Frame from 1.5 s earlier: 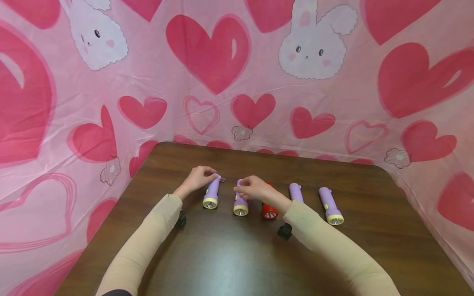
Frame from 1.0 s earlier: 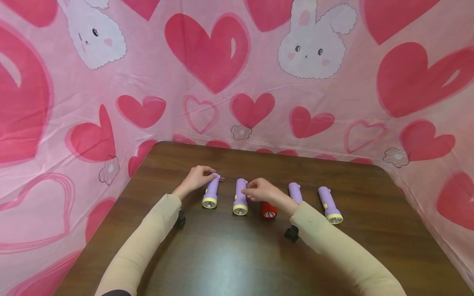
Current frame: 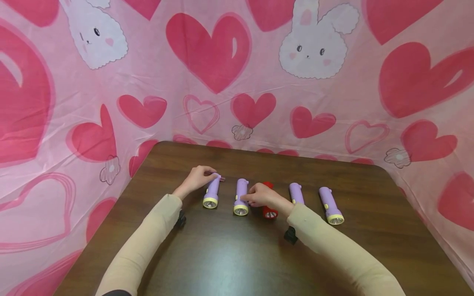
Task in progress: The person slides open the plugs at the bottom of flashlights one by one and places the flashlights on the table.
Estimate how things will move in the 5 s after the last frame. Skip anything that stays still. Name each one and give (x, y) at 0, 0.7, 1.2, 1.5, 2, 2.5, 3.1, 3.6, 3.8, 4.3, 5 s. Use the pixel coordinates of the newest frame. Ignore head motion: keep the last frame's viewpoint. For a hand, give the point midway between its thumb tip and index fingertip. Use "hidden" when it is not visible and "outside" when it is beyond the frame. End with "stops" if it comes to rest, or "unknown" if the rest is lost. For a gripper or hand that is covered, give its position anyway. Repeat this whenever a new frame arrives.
left hand: (216, 175) (216, 175) (216, 176) (216, 176) (216, 176) (216, 176) (216, 175) (216, 175) (216, 175) (215, 168) (224, 166)

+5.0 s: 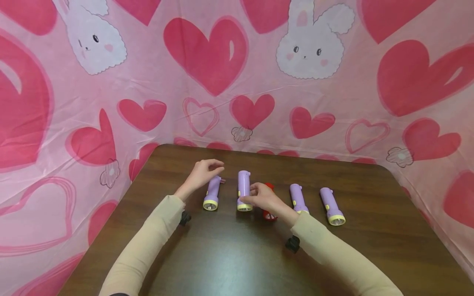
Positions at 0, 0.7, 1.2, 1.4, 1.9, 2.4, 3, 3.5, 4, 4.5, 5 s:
left hand: (223, 167) (231, 166) (236, 168) (238, 169) (241, 171) (242, 172) (243, 172) (245, 173) stops

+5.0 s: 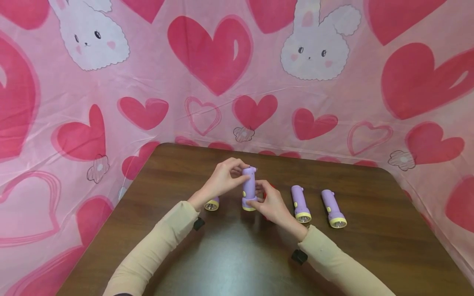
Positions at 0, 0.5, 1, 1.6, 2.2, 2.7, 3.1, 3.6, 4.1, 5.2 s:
purple flashlight with yellow rim: (249, 189) (249, 189) (248, 189) (248, 189) (247, 189) (245, 189) (245, 189) (243, 191) (242, 194) (241, 197)
right hand: (250, 194) (250, 194) (249, 194) (249, 194) (249, 194) (246, 193) (245, 194) (244, 196) (242, 198) (239, 202)

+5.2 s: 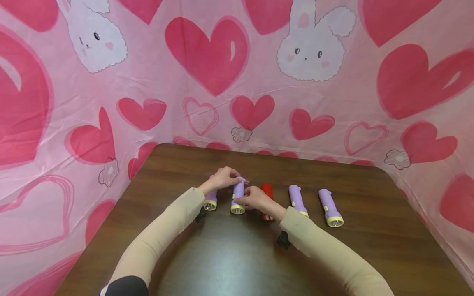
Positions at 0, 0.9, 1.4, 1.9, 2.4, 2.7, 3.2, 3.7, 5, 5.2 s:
right hand: (237, 201) (238, 202) (243, 198) (251, 192) (260, 192) (265, 192) (272, 197) (273, 201) (269, 208) (269, 208)

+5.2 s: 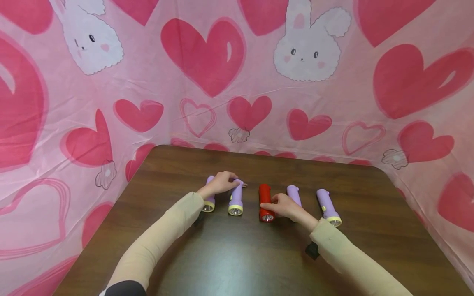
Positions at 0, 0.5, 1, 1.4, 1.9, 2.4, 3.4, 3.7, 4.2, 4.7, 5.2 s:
left hand: (239, 183) (239, 182) (239, 183) (239, 182) (239, 182) (238, 182) (239, 177) (244, 175) (252, 177) (257, 178) (262, 180)

